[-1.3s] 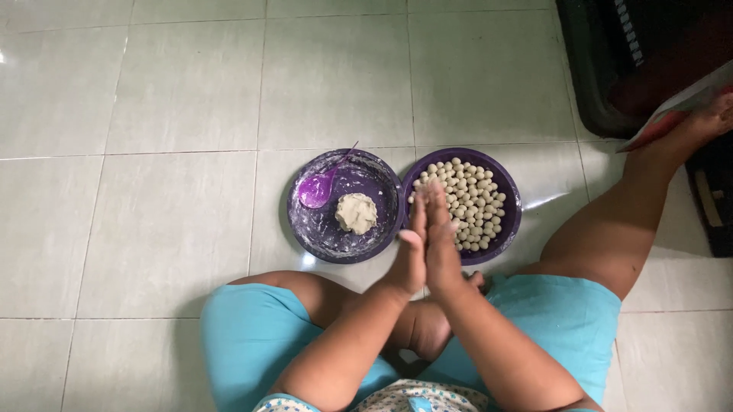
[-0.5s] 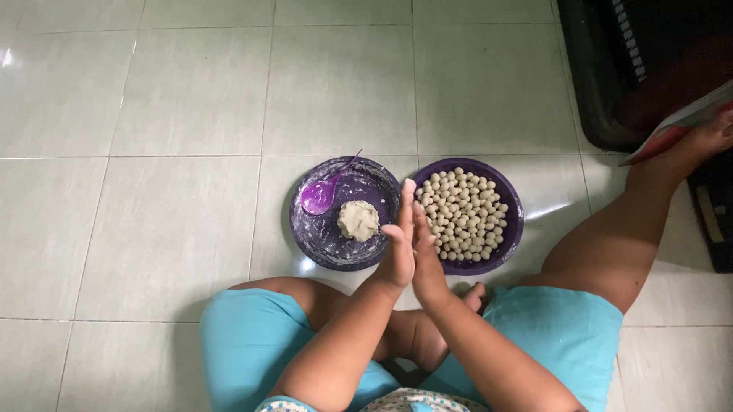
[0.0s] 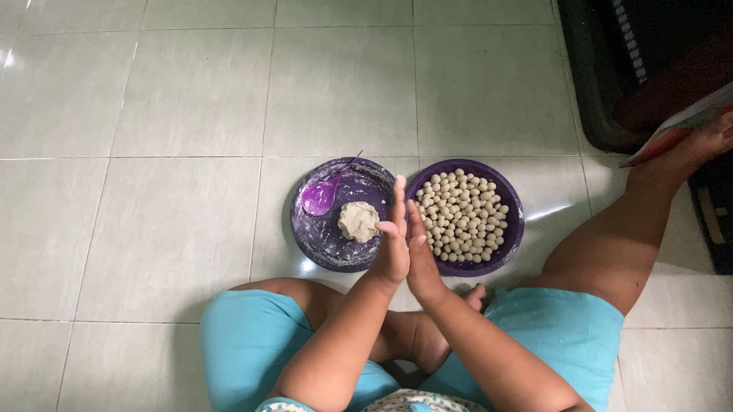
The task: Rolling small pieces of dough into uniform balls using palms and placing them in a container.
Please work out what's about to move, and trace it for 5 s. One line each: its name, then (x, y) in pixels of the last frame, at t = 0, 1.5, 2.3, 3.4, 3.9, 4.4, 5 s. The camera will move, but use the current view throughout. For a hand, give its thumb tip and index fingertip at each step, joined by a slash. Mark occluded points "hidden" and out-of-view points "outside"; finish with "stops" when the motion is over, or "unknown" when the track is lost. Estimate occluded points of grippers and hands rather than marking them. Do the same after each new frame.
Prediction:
left hand: (374, 224)/(399, 181) (391, 185)/(412, 167) (413, 176)/(434, 193) (359, 236)/(368, 220) (363, 237)/(368, 220) (363, 229)/(357, 202) (367, 211)/(371, 205)
right hand: (429, 222)/(420, 197) (436, 200)/(423, 183) (495, 204)/(471, 207) (377, 236)/(376, 230) (373, 237)/(377, 233) (385, 232)/(388, 217) (392, 249)/(403, 232)

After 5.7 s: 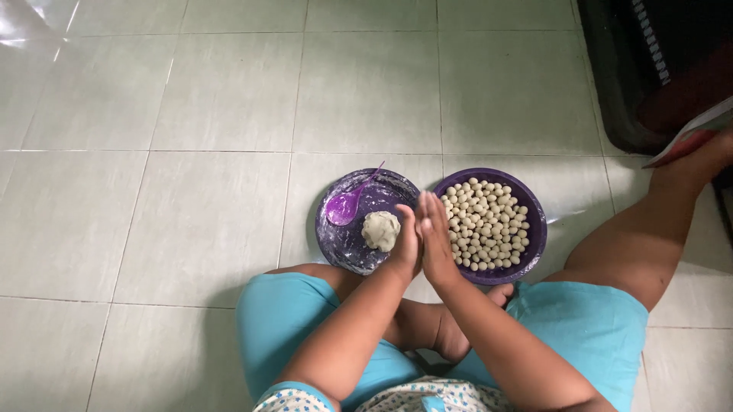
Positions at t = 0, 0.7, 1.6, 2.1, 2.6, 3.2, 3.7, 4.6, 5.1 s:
left hand: (435, 227)/(428, 224) (427, 211)/(424, 202) (411, 210)/(418, 187) (403, 212)/(415, 179) (453, 228)/(461, 185) (462, 230)/(471, 185) (449, 232)/(458, 191) (434, 228)/(446, 182) (436, 242)/(451, 192)
right hand: (431, 223)/(430, 199) (432, 194)/(420, 162) (461, 182)/(438, 151) (458, 183)/(441, 156) (493, 210)/(479, 179) (515, 206)/(490, 173) (503, 205)/(480, 173) (496, 205)/(476, 173) (507, 215)/(470, 178)

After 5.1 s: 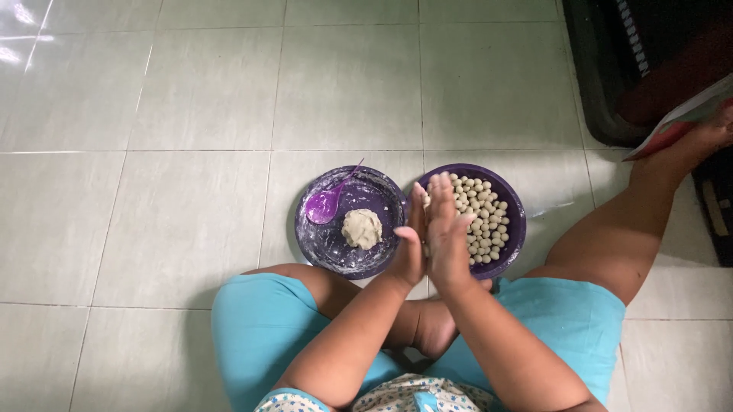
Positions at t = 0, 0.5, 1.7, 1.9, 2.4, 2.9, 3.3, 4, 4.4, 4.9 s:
left hand: (405, 243)/(425, 191) (393, 222)/(406, 177) (412, 236)/(427, 197) (385, 221)/(410, 175) (410, 231)/(423, 193) (402, 232)/(425, 188) (442, 239)/(423, 204) (418, 227)/(433, 193) (419, 209)/(436, 208) (434, 210)/(448, 217)
right hand: (474, 218)/(443, 177) (461, 240)/(438, 200) (473, 208)/(454, 171) (456, 221)/(440, 193) (444, 221)/(429, 192) (470, 217)/(449, 193) (466, 210)/(447, 184) (465, 221)/(446, 199) (479, 223)/(464, 214) (476, 229)/(465, 231)

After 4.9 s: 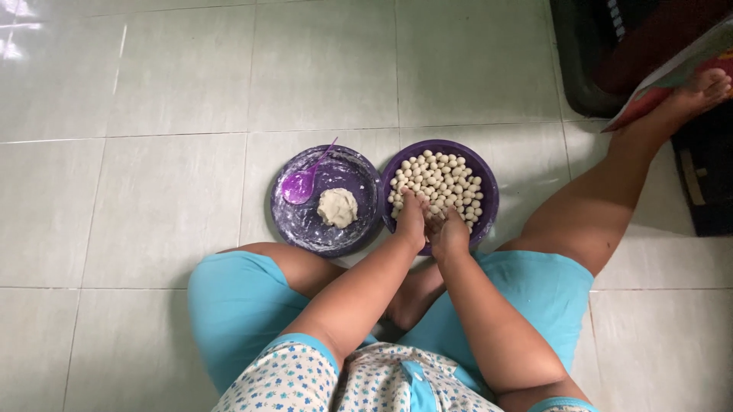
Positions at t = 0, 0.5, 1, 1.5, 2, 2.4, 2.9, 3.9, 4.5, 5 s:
left hand: (405, 188)/(423, 194) (359, 203)/(354, 189) (350, 219)/(353, 199) (339, 213)/(345, 198) (340, 212)/(345, 198) (343, 209)/(347, 200) (327, 167)/(355, 162) (324, 172)/(363, 147) (384, 154)/(407, 117) (380, 156)/(406, 112)
right hand: (450, 206)/(442, 208) (369, 211)/(376, 203) (356, 211)/(358, 201) (363, 216)/(358, 201) (359, 214)/(357, 199) (360, 221)/(360, 216) (362, 209)/(363, 203) (376, 181)/(367, 153) (456, 160)/(452, 126) (440, 188)/(425, 150)

